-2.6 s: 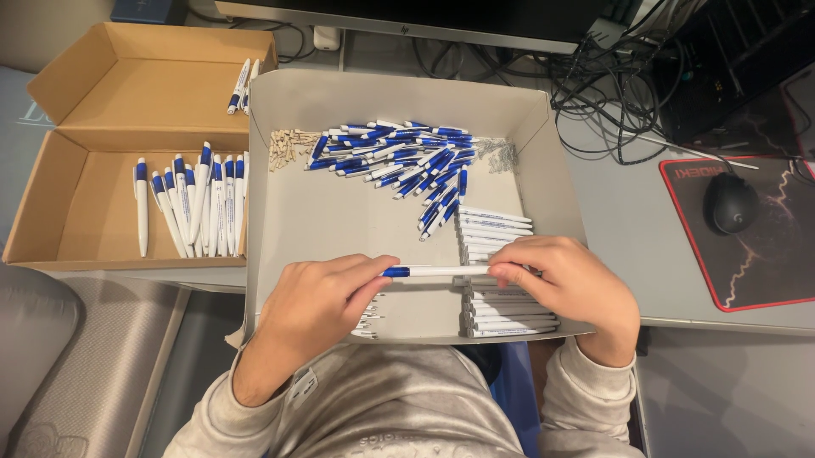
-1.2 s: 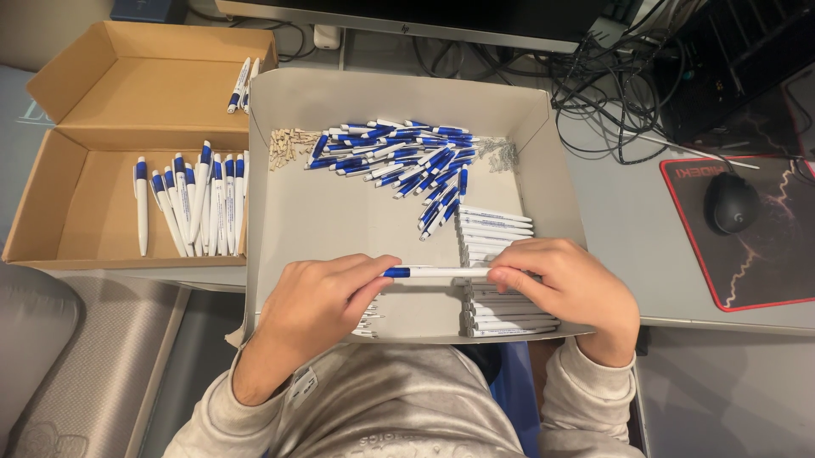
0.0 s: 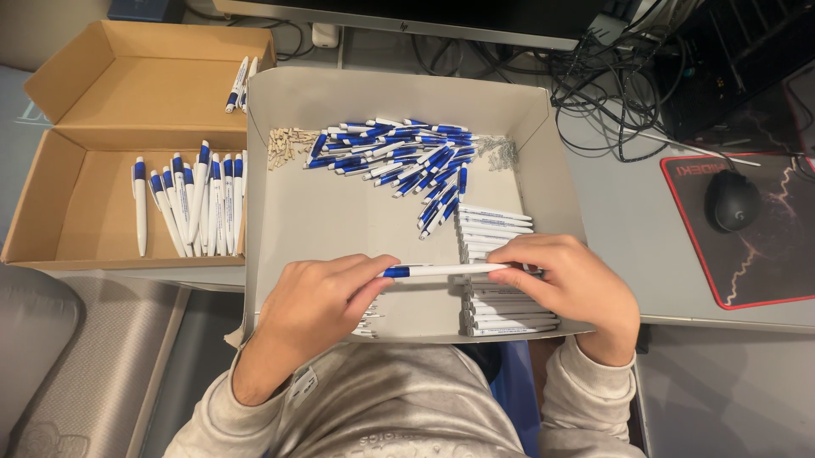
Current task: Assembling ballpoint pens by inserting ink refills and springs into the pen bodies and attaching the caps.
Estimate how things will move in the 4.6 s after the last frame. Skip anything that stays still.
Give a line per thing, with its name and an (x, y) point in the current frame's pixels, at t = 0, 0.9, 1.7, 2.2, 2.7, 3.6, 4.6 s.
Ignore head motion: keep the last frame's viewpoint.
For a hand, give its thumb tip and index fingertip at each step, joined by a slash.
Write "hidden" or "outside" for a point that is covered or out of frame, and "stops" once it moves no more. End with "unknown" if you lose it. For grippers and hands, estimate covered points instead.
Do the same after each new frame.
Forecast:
white and blue ballpoint pen: (441, 270) (437, 272) (398, 266) (113, 166) (167, 158) (199, 210) (199, 210)
left hand: (383, 279)/(397, 264) (385, 280)/(398, 267) (360, 290)/(368, 267) (76, 132)/(87, 146) (162, 129)/(160, 118) (217, 156)/(200, 153) (327, 281)/(316, 283)
right hand: (496, 270)/(484, 274) (495, 270)/(494, 288) (499, 274)/(494, 275) (499, 274)/(491, 272) (499, 274)/(490, 272) (501, 276)/(492, 273) (493, 272)/(482, 276)

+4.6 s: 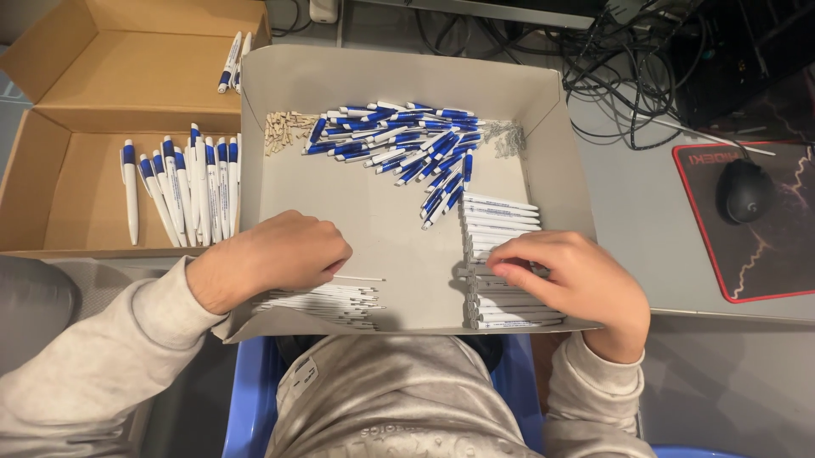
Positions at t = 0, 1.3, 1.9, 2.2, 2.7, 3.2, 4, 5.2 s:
thin white ink refill: (349, 277) (370, 275) (383, 254) (384, 239) (385, 243) (386, 244) (388, 246) (392, 240)
small metal spring: hidden hidden hidden (433, 219) (422, 228) (417, 234) (413, 239) (424, 229)
left hand: (326, 270)/(315, 272) (340, 273)/(331, 273) (354, 263)/(353, 260) (363, 253)/(363, 252) (363, 253)/(363, 253) (364, 253)/(363, 255) (373, 246)/(369, 256) (372, 245)/(371, 251)
right hand: (499, 263)/(487, 267) (515, 154)/(513, 152) (492, 134)/(494, 134) (458, 210)/(444, 207) (447, 225)/(433, 231) (436, 232)/(417, 237) (424, 236)/(417, 239) (492, 198)/(486, 193)

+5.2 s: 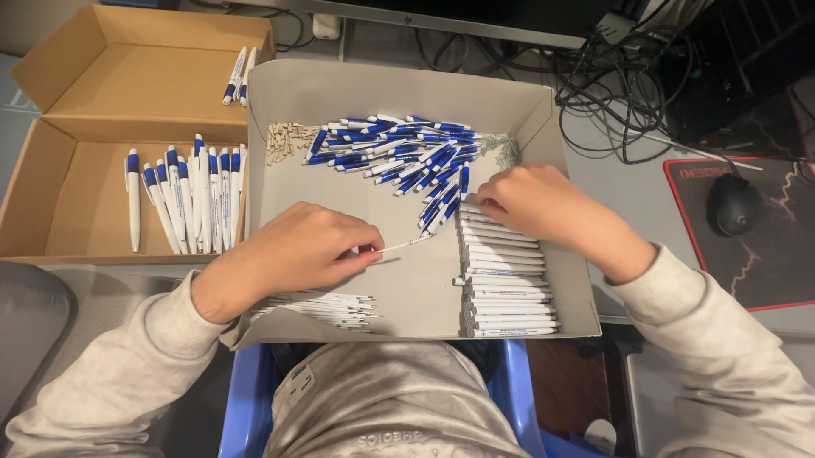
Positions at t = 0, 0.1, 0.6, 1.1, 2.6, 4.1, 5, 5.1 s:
thin white ink refill: (391, 248) (392, 248) (391, 252) (394, 253) (390, 252) (410, 220) hidden hidden
white pen barrel: (481, 209) (481, 209) (481, 209) (481, 209) (482, 208) (445, 231) (431, 263) (432, 266)
left hand: (371, 253)/(370, 259) (371, 254)/(368, 259) (370, 258)/(362, 263) (370, 257)/(361, 265) (367, 256)/(368, 260) (384, 213)/(376, 211) (282, 146)/(274, 152) (274, 145)/(274, 156)
right hand: (489, 208)/(483, 203) (485, 211)/(480, 205) (482, 206)/(478, 205) (485, 209)/(479, 205) (487, 211)/(482, 209) (452, 240)/(445, 233) (437, 268)/(423, 266) (437, 275)/(426, 272)

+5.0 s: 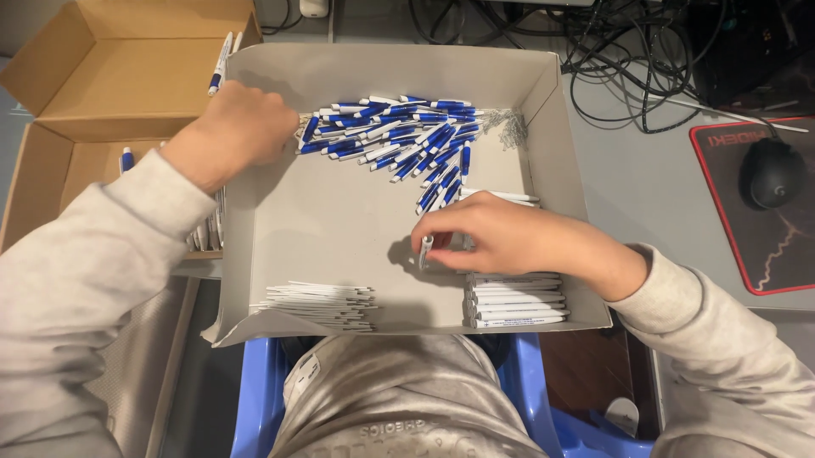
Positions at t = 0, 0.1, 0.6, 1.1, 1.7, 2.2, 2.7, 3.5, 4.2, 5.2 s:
left hand: (274, 135)/(267, 141) (266, 134)/(268, 145) (265, 131)/(269, 146) (255, 134)/(264, 149) (276, 136)/(270, 134) (380, 205)/(380, 210) (394, 248)/(411, 245) (399, 254)/(409, 258) (423, 251)/(393, 263) (409, 258)/(400, 259)

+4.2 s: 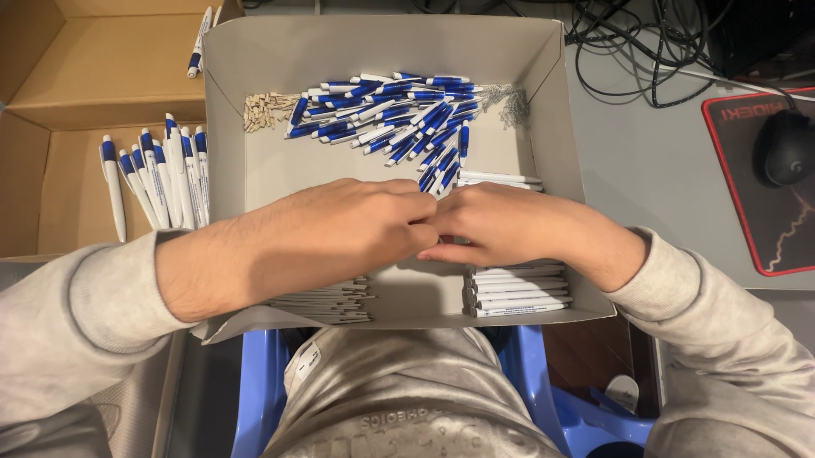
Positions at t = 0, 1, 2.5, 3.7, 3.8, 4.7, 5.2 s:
white pen barrel: hidden hidden hidden (421, 246) (421, 246) (423, 247) (434, 191)
small beige plastic click piece: hidden hidden hidden (422, 241) (423, 240) (423, 243) (422, 174)
left hand: (420, 242)/(389, 255) (405, 250)/(396, 250) (391, 243)/(393, 256) (336, 146)/(342, 140) (344, 152)/(345, 142) (357, 133)/(349, 131) (356, 146)/(364, 146)
right hand: (425, 262)/(425, 251) (426, 259)/(420, 253) (428, 261)/(421, 253) (415, 256)/(424, 260) (417, 255)/(423, 261) (417, 257)/(429, 261) (433, 202)/(462, 208)

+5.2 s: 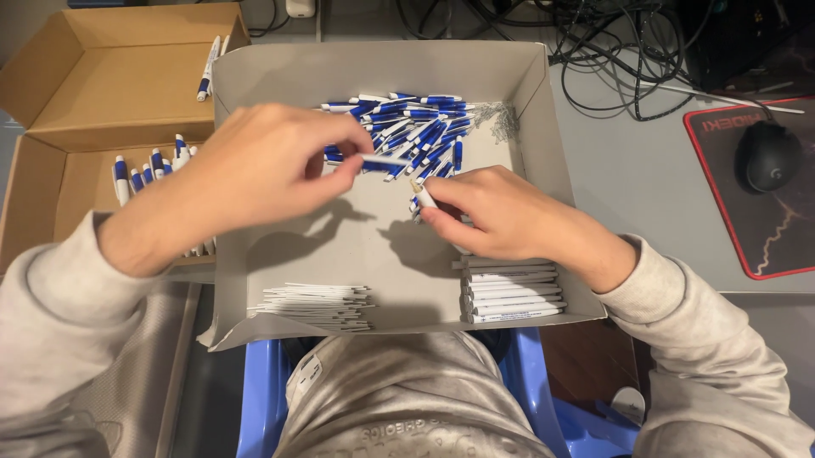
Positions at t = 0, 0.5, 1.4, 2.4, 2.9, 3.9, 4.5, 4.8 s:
white pen barrel: (428, 201) (428, 213) (428, 215) (418, 256) (415, 258) (438, 266) (440, 248) (442, 248)
blue and white pen cap: (382, 163) (389, 192) (388, 202) (380, 261) (385, 261) (359, 276) (380, 255) (383, 254)
left hand: (354, 160)/(362, 160) (363, 186)/(372, 182) (363, 195)/(372, 191) (367, 276)/(382, 261) (369, 265)/(388, 265) (366, 286)/(376, 276) (363, 264)/(382, 243) (363, 264)/(390, 244)
right hand: (428, 212)/(455, 217) (426, 222)/(458, 223) (425, 225)/(455, 224) (425, 268)/(414, 253) (425, 257)/(403, 250) (464, 278)/(442, 259) (493, 250)/(451, 225) (489, 246)/(461, 245)

